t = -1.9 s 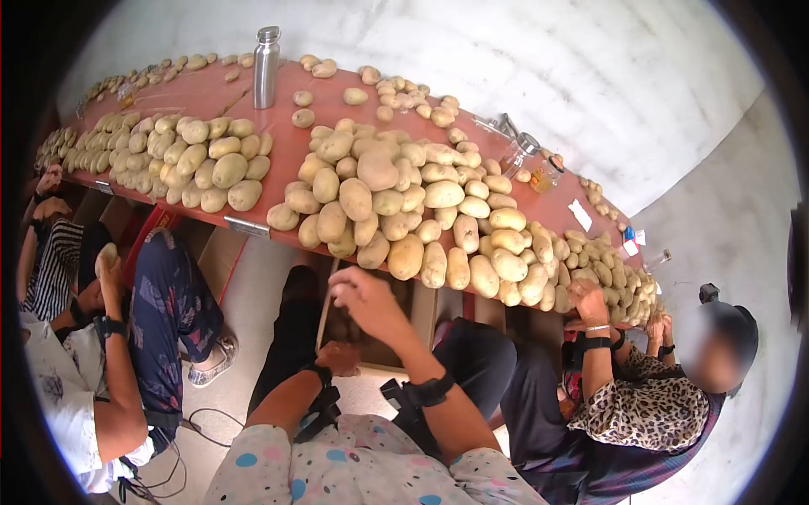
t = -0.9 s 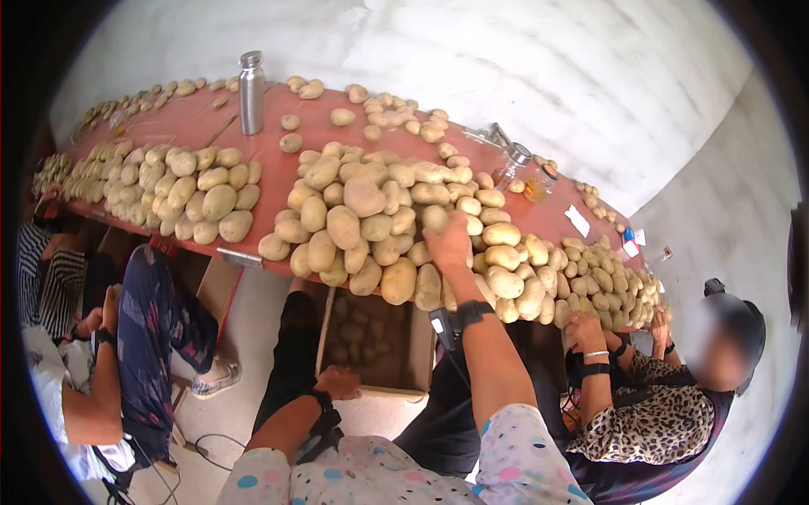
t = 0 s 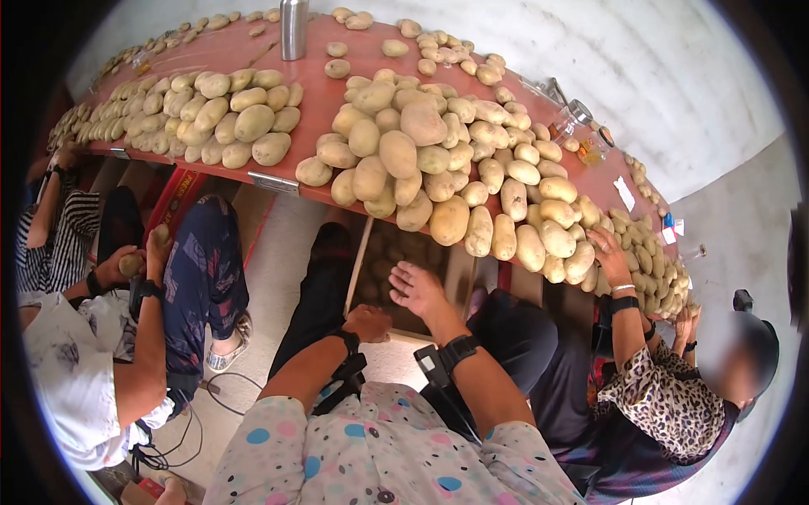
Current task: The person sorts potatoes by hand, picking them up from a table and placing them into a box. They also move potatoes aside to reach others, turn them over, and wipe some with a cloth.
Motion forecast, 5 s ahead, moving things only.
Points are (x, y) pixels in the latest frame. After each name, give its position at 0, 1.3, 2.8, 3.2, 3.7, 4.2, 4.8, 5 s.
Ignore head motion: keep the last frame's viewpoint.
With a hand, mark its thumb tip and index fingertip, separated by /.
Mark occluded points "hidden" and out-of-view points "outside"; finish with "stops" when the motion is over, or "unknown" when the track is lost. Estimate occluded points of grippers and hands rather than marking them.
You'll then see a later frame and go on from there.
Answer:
small oval potato: (523, 172) (519, 170) (532, 152) (410, 259) (404, 303) (405, 304) hidden hidden
small pale potato: (527, 154) (530, 151) (557, 150) (451, 246) (421, 285) hidden hidden hidden
right hand: (408, 264)/(401, 263) (532, 177)/(516, 155) (522, 183)/(521, 153) (482, 236)/(423, 228) (420, 283)/(404, 289) (419, 291)/(404, 294) (407, 289)/(398, 287) (395, 292)/(387, 292)

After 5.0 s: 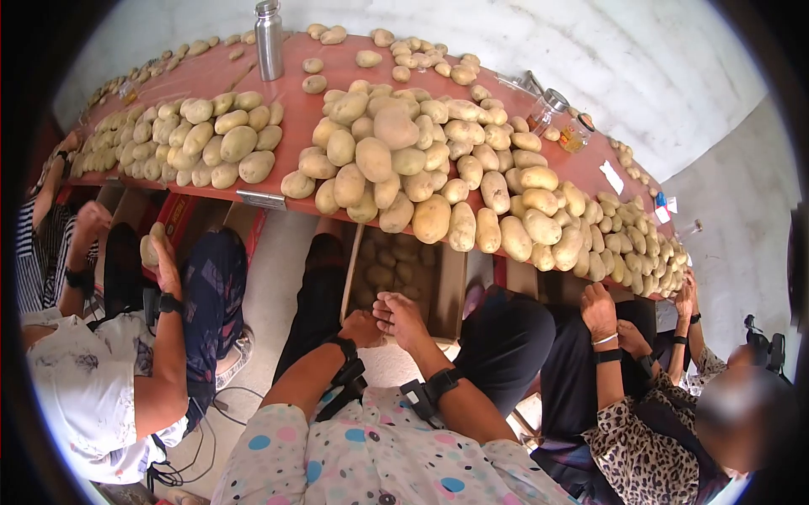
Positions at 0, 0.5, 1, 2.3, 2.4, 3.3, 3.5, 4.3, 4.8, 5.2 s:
blemished oblong potato: (494, 192) (494, 192) (494, 181) (398, 301) (410, 293) hidden hidden hidden hidden hidden
slender yellow potato: (488, 230) (488, 230) (488, 230) (488, 230) (488, 230) (488, 230) (488, 230) (491, 208) (411, 296) hidden
right hand: (386, 295)/(379, 296) (402, 259)/(404, 249) (487, 190)/(491, 176) (406, 294)/(392, 294) (423, 289)/(419, 284) (419, 267)/(426, 250) (474, 235)/(480, 206) (498, 206)/(503, 193) (410, 299)/(400, 286) (383, 316)/(378, 300)

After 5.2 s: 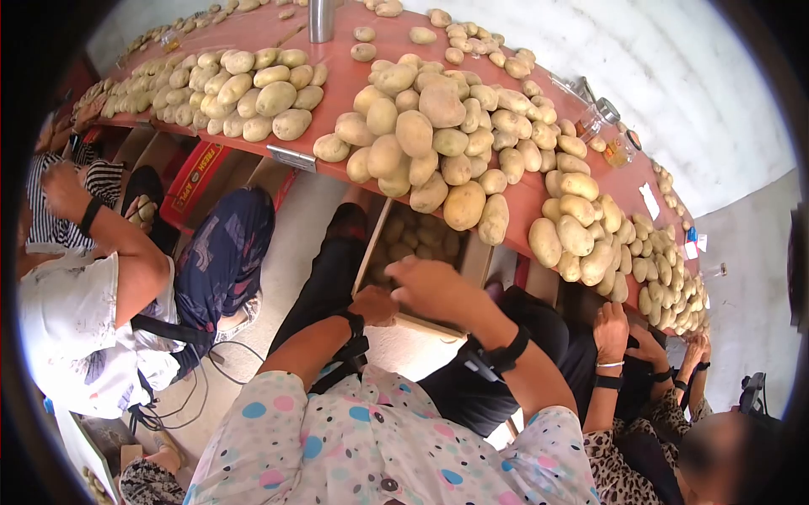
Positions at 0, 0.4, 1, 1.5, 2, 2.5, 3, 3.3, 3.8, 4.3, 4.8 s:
large oval tan potato: (413, 133) (413, 133) (413, 133) (407, 127) (401, 221) hidden hidden hidden hidden hidden hidden
large lumpy pinkish potato: (441, 104) (441, 104) (441, 104) (441, 104) (441, 104) (441, 104) (441, 104) (441, 104) (448, 109) (410, 277) (421, 258)
left hand: (389, 326)/(387, 313) (408, 313)/(413, 295) (438, 169)/(430, 117) (421, 136)/(414, 100) (400, 190)/(409, 197) (397, 263)/(396, 244) (416, 237)/(411, 234) (454, 138)/(448, 96) (463, 120)/(448, 81) (425, 270)/(418, 257) (433, 271)/(428, 275)
right hand: (396, 296)/(394, 279) (381, 265)/(379, 259) (552, 168)/(538, 167) (546, 168)/(531, 167) (542, 172)/(526, 172) (550, 180)/(533, 178) (539, 177)/(522, 178) (539, 179)/(524, 181) (556, 178)/(540, 177) (567, 190)/(552, 186) (569, 183)/(553, 182)

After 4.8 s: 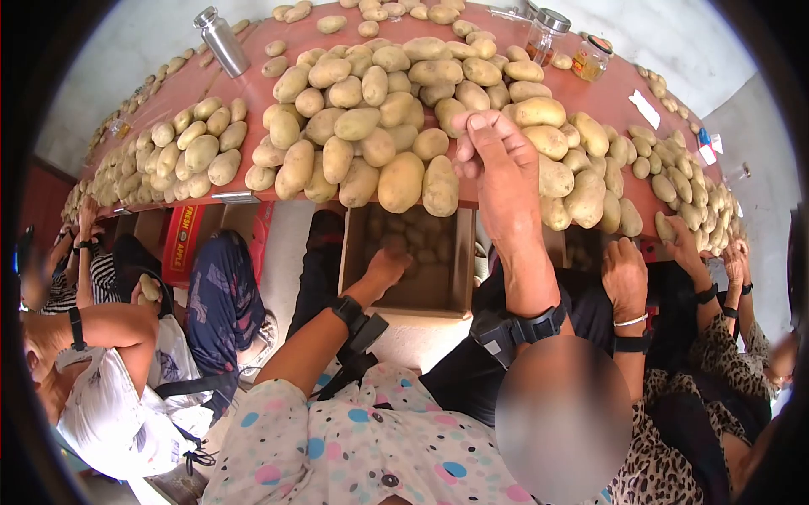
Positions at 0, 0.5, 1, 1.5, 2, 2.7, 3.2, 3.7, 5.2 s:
greenish oval potato: (356, 124) (356, 124) (356, 124) (359, 117) (406, 256) hidden hidden hidden hidden
left hand: (410, 257)/(408, 262) (405, 284)/(403, 277) (344, 170)/(337, 127) (356, 137)/(364, 108) (397, 250)/(403, 253) (398, 320)/(395, 308) (391, 321)/(388, 313) (376, 323)/(374, 315) (379, 325)/(376, 314)
right hand: (476, 118)/(455, 125) (457, 120)/(433, 129) (482, 113)/(455, 124) (496, 111)/(467, 120) (489, 118)/(462, 123) (462, 124)/(441, 133) (375, 166)/(364, 127) (352, 162)/(342, 126) (366, 159)/(343, 129)

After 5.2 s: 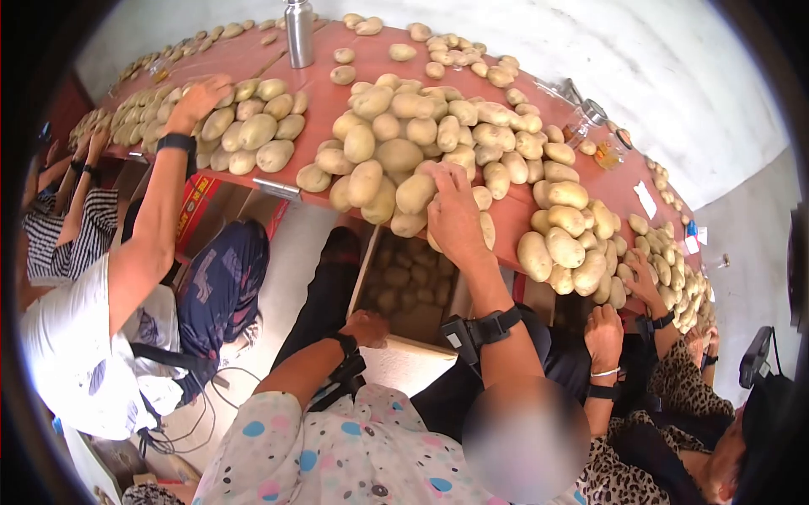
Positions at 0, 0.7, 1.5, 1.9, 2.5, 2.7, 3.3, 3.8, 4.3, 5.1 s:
oblong tan potato: (416, 192) (407, 193) (388, 272) (433, 264) hidden hidden hidden hidden hidden hidden
long pale scuffed potato: (485, 231) (485, 231) (485, 231) (485, 231) (485, 231) (485, 230) (482, 228) (393, 286) hidden hidden
right hand: (438, 199)/(429, 168) (404, 208)/(422, 177) (378, 270)/(402, 266) (425, 273)/(436, 255) (390, 249)/(390, 241) (453, 229)/(460, 207) (471, 247)/(484, 208) (392, 271)/(389, 274) (359, 279)/(360, 268) (432, 249)/(433, 203)

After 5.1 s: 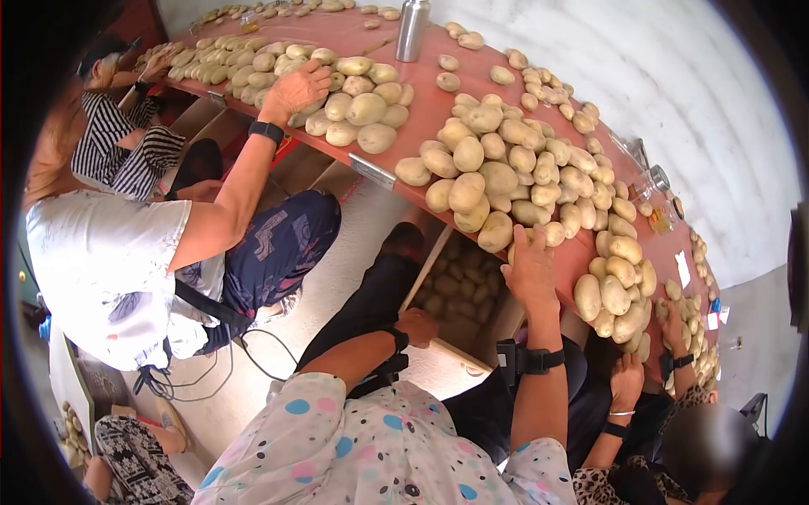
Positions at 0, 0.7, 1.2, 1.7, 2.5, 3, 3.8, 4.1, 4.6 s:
plump golden potato: (521, 249) (521, 249) (524, 245) (477, 329) (474, 314) hidden hidden hidden hidden
left hand: (419, 338)/(420, 337) (420, 339)/(419, 332) (421, 344)/(424, 335) (436, 345)/(439, 335) (421, 259)/(418, 240) (422, 257)/(417, 241) (418, 249)/(415, 236) stops
right hand: (508, 268)/(521, 227) (511, 263)/(520, 229) (513, 264)/(521, 225) (497, 328)/(488, 322) (481, 303)/(485, 305) (471, 337)/(474, 332) (456, 335)/(457, 333) (454, 330)/(456, 322) (458, 326)/(462, 326)

